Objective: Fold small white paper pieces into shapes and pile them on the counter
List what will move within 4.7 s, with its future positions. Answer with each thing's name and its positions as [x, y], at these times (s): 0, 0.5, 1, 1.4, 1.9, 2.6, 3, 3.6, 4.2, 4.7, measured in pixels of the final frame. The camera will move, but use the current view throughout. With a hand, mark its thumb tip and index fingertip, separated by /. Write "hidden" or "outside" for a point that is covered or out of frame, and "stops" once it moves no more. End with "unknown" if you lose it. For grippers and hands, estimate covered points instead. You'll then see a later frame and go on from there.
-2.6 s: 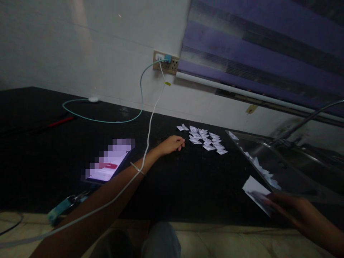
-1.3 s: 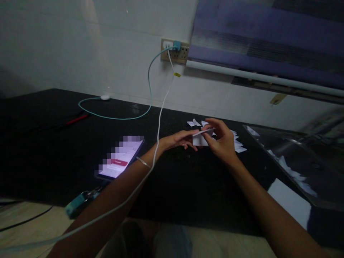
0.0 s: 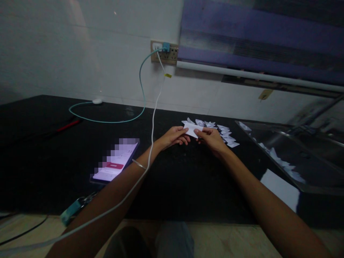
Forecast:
small white paper sheet: [192, 130] [192, 131] [192, 133] [191, 134] [191, 134] [189, 136] [189, 136] [189, 134] [187, 132] [184, 137]
left hand: [191, 130]/[190, 134] [190, 127]/[187, 133] [189, 129]/[186, 136] [188, 129]/[184, 137] [188, 129]/[184, 135] [188, 129]/[184, 136] [188, 129]/[183, 137] [186, 127]/[183, 134] [184, 120]/[188, 131] [188, 124]/[190, 137]
right hand: [193, 131]/[196, 137] [190, 136]/[192, 140] [186, 139]/[189, 142] [187, 136]/[188, 139] [185, 136]/[186, 137] [187, 133]/[185, 135] [192, 130]/[193, 141] [188, 133]/[192, 144] [187, 136]/[189, 140] [187, 137]/[187, 141]

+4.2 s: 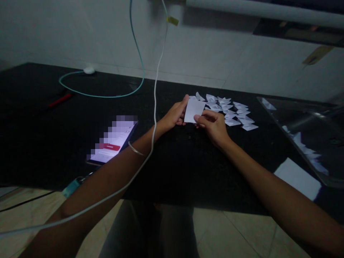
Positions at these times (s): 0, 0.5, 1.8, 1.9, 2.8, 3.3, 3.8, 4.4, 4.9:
small white paper sheet: [194, 110] [189, 117] [192, 116] [192, 116] [191, 118] [193, 122] [194, 122] [194, 113] [193, 113]
left hand: [192, 94]/[195, 109] [197, 99]/[197, 117] [201, 116]/[196, 123] [201, 116]/[196, 123] [203, 120]/[195, 125] [201, 116]/[193, 128] [201, 117]/[195, 126] [199, 113]/[195, 120] [199, 114]/[195, 119]
right hand: [193, 116]/[196, 121] [193, 117]/[193, 122] [200, 111]/[199, 115] [200, 112]/[199, 116] [197, 116]/[198, 116] [197, 120]/[198, 119] [199, 113]/[199, 119] [199, 111]/[202, 114] [198, 113]/[198, 118]

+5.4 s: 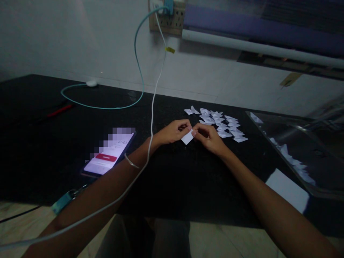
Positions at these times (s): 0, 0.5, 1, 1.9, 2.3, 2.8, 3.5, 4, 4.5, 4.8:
small white paper sheet: [188, 137] [189, 136] [191, 133] [193, 134] [194, 131] [192, 126] [192, 127] [192, 126] stops
right hand: [190, 132]/[193, 136] [191, 131]/[193, 135] [194, 128]/[195, 133] [193, 127]/[192, 127] [195, 127]/[193, 124] [196, 128]/[188, 121] [197, 130]/[189, 128] [196, 131]/[188, 129] [194, 133]/[186, 132] [195, 133]/[187, 132]

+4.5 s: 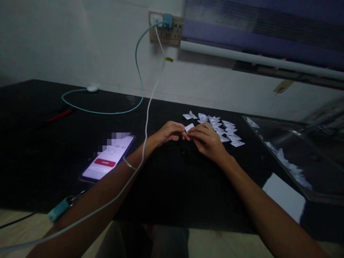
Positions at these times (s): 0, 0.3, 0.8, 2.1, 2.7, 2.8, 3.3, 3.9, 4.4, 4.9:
small white paper sheet: [189, 129] [190, 129] [190, 134] [189, 132] [189, 134] [189, 134] [192, 144] [189, 138] [186, 138] [186, 135]
left hand: [187, 131]/[187, 137] [190, 130]/[187, 136] [187, 133]/[188, 138] [193, 128]/[188, 133] [193, 130]/[189, 136] [193, 130]/[188, 137] [194, 134]/[189, 140] [192, 129]/[187, 136] [190, 130]/[187, 137] [191, 125]/[188, 133]
right hand: [192, 138]/[185, 137] [193, 138]/[185, 137] [191, 131]/[192, 135] [188, 135]/[188, 139] [189, 135]/[189, 140] [188, 136]/[188, 140] [193, 134]/[195, 142] [190, 130]/[190, 136] [188, 134]/[190, 139] [188, 133]/[189, 136]

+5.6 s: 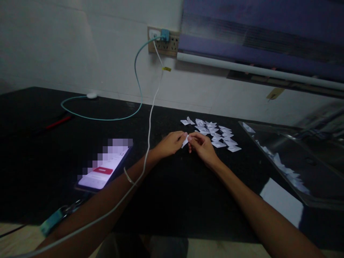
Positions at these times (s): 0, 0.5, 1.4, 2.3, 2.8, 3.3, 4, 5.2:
left hand: [188, 134]/[186, 143] [190, 138]/[195, 135] [192, 137]/[196, 133] [191, 137]/[196, 139] [191, 140]/[195, 143] [191, 138]/[190, 149] [191, 137]/[189, 147] [192, 135]/[190, 149]
right hand: [186, 137]/[187, 139] [187, 138]/[189, 138] [186, 137]/[187, 140] [191, 135]/[190, 135] [190, 136]/[190, 137] [191, 135]/[192, 138] [190, 136]/[189, 136] [191, 135]/[194, 131]

